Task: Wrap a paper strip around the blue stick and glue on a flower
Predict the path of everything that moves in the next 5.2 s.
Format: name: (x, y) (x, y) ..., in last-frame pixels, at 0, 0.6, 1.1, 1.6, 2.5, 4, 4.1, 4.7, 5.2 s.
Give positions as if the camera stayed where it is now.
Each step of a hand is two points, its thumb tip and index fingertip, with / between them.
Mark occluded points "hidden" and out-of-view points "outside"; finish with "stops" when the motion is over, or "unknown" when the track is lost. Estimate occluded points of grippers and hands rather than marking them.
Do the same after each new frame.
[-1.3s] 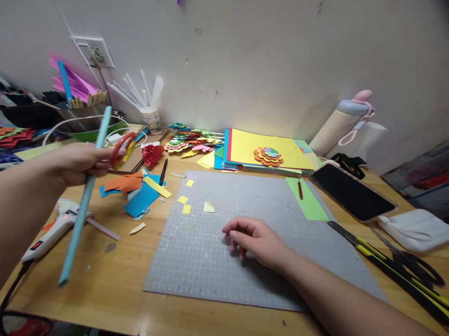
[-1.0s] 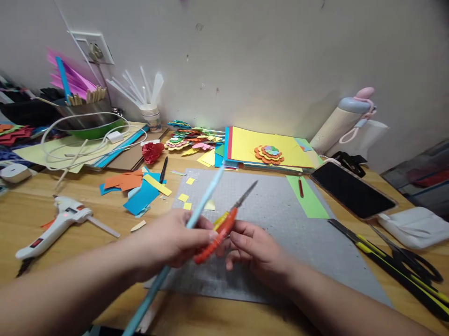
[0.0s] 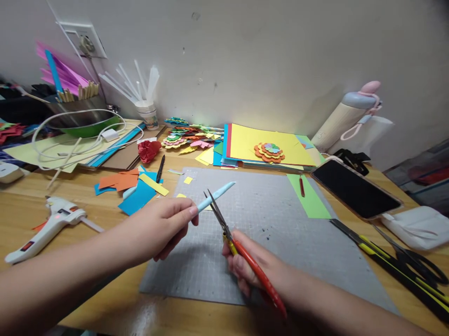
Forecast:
long light-blue paper stick: (144, 244) (126, 296) (132, 297) (124, 296) (232, 230) (235, 226) (231, 228) (238, 218) (242, 247)
scissors with red and yellow handles: (235, 245) (235, 260) (232, 260) (247, 234) (258, 205) (258, 205) (258, 205) (258, 205) (253, 203)
left hand: (199, 208)/(194, 227) (204, 234)/(197, 251) (205, 234)/(195, 254) (195, 225)/(192, 247) (190, 170)/(197, 180) (212, 186)/(210, 188) (225, 195)/(224, 203) (201, 187)/(197, 182) (232, 240)/(234, 233)
right hand: (230, 256)/(229, 261) (227, 260)/(239, 287) (215, 258)/(242, 293) (231, 225)/(244, 247) (226, 238)/(223, 242) (231, 222)/(226, 228) (228, 228)/(223, 231) (236, 227)/(232, 230) (259, 226)/(261, 225)

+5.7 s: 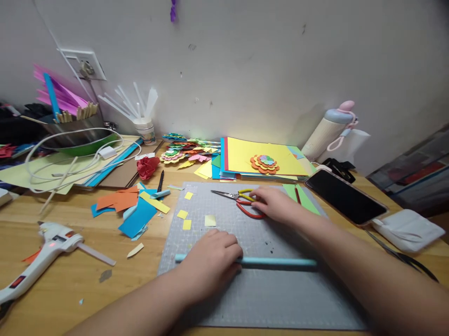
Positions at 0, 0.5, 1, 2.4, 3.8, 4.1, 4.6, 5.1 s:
long light-blue paper stick: (246, 261) (250, 273) stops
bunch of yellow, red and blue paper sheets: (263, 158) (263, 158) (261, 156) (260, 157) (253, 141) (256, 135) (260, 155) (255, 150)
left hand: (239, 265)/(238, 266) (241, 278)/(240, 275) (241, 279)/(242, 273) (242, 279)/(243, 272) (242, 280)/(243, 273) stops
right hand: (254, 200)/(251, 200) (257, 171)/(255, 162) (255, 169)/(260, 154) (250, 169)/(249, 158) (259, 170)/(254, 153) (263, 156)/(259, 142) (259, 175)/(254, 177) (259, 172)/(257, 159)

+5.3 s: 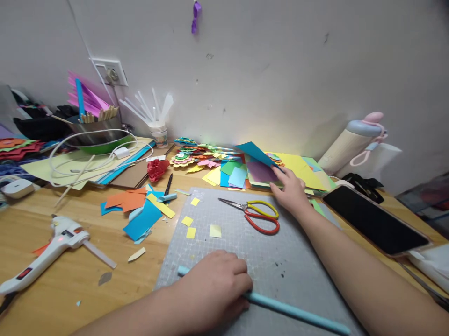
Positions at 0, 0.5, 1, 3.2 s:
bunch of yellow, red and blue paper sheets: (267, 161) (271, 156) (275, 146) (279, 146)
left hand: (250, 311)/(249, 299) (247, 191)/(247, 184) unknown
right hand: (272, 183)/(271, 167) (277, 179)/(274, 166) (284, 174)/(282, 159) (284, 175)/(278, 163)

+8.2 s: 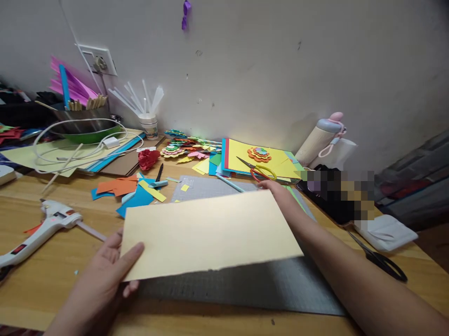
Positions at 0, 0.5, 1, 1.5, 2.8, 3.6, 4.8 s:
cream paper sheet: (209, 234) (229, 284) (226, 268) (226, 252) (227, 250) (227, 252) (225, 248)
small pale-yellow paper square: hidden (199, 213) (198, 188) stops
left hand: (158, 247)/(144, 231) (176, 270)/(163, 245) (174, 259)/(165, 239) (179, 250)/(170, 224) (220, 268)/(214, 276) (240, 283)/(232, 286) (241, 269)/(238, 267)
right hand: (260, 188)/(257, 188) (196, 208)/(196, 199) (215, 217)/(212, 211) (270, 288)/(257, 285) (256, 270)/(262, 281) (258, 279)/(263, 290) (255, 272)/(265, 280)

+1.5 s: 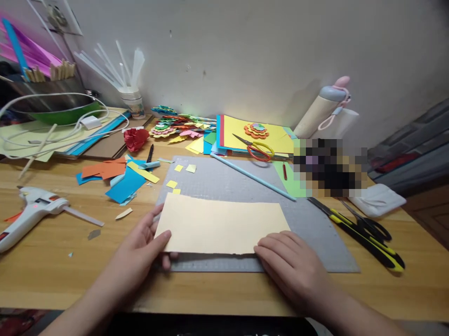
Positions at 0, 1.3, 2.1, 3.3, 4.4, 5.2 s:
left hand: (174, 228)/(164, 204) (218, 241)/(213, 249) (238, 253)/(230, 257) (239, 241)/(236, 239) (244, 248)/(266, 250) (244, 254)/(267, 249)
right hand: (267, 255)/(254, 254) (253, 241)/(259, 251) (256, 249)/(261, 258) (253, 243)/(262, 249) (286, 238)/(297, 251) (292, 262)/(286, 249)

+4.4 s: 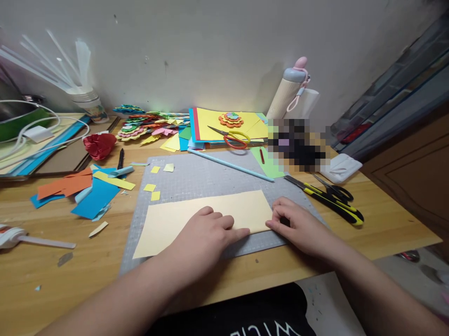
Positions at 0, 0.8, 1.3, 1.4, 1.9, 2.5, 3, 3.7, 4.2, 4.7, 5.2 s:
cream paper sheet: (207, 220) (205, 220) (205, 220) (205, 220) (206, 221) (207, 221) (212, 217) (211, 216) (218, 210) stops
left hand: (229, 237)/(250, 234) (230, 243)/(251, 233) (232, 242)/(251, 234) (231, 242)/(252, 234) (229, 243)/(251, 235) (227, 241)/(247, 236) (193, 247)/(187, 260) (198, 255)/(196, 260) (193, 234)/(187, 245) (191, 233)/(184, 244) (174, 233)/(165, 246)
right hand: (267, 219)/(278, 228) (273, 240)/(266, 229) (272, 250)/(259, 231) (280, 246)/(266, 230) (296, 236)/(285, 230) (263, 260)/(252, 239) (261, 250)/(245, 231) (233, 270)/(216, 237) (226, 263)/(215, 230) (216, 267)/(202, 236) (213, 264)/(201, 232)

